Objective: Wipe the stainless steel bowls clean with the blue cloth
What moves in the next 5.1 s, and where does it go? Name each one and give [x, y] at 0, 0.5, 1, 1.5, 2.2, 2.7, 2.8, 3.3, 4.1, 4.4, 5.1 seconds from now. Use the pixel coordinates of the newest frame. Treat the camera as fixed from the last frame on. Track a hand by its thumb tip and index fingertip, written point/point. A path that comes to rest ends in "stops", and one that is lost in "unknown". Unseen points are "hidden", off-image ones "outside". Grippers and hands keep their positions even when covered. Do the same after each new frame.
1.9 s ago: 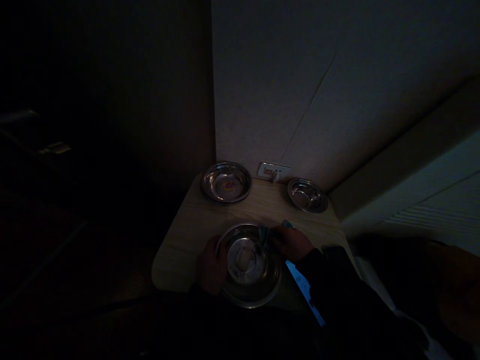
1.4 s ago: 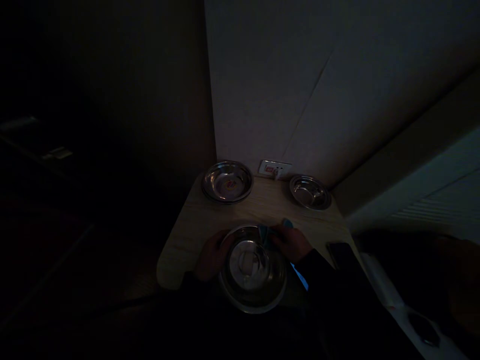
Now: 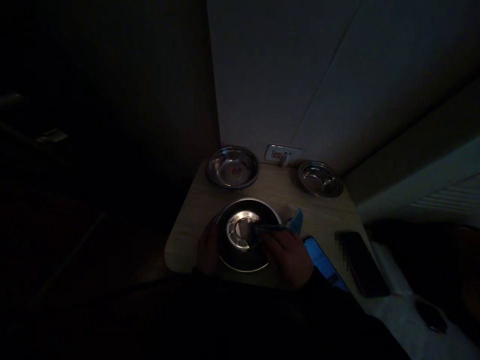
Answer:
large stainless steel bowl: [248, 234] [250, 231] [252, 229] [251, 226] [247, 226] stops
blue cloth: [276, 228] [267, 231] [261, 228] [248, 240] [251, 236] [247, 233] [239, 225] [238, 224] [248, 234] [245, 228] [253, 235]
left hand: [215, 221]/[222, 214] [219, 223]/[223, 212] [219, 223]/[223, 213] [219, 226]/[219, 216] [210, 225]/[220, 228] stops
right hand: [264, 244]/[258, 235] [271, 236]/[264, 231] [249, 250]/[240, 234] [233, 253]/[223, 241] [237, 252]/[229, 247] [233, 250]/[224, 241] [228, 245]/[220, 231] [226, 246]/[219, 231] [243, 254]/[236, 251] [232, 247]/[224, 239] [243, 255]/[234, 249]

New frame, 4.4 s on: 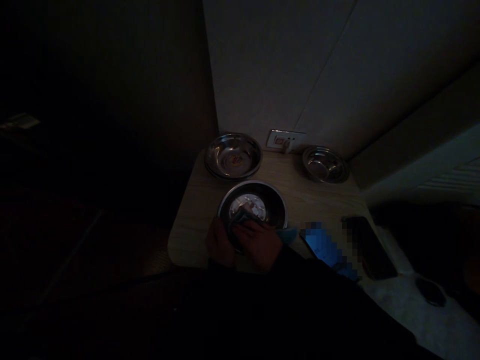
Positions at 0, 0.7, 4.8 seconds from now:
blue cloth: [250, 219] [259, 225] [254, 229]
right hand: [238, 239]/[229, 230] [250, 246]/[239, 240] [246, 253]/[236, 243]

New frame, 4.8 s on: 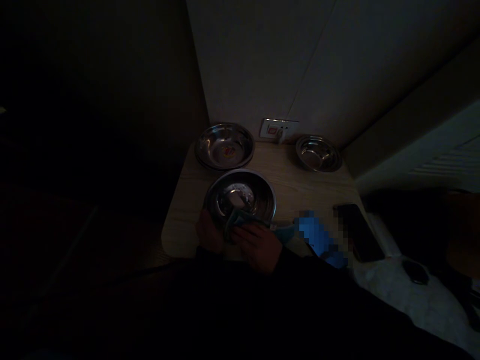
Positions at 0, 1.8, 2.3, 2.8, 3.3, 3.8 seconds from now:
blue cloth: [246, 220] [243, 220] [243, 219] [264, 219] [260, 213] [262, 212]
right hand: [239, 244]/[228, 234] [239, 246]/[229, 242] [239, 242]/[228, 236] [252, 247]/[245, 244] [250, 236]/[242, 232] [250, 233]/[245, 230]

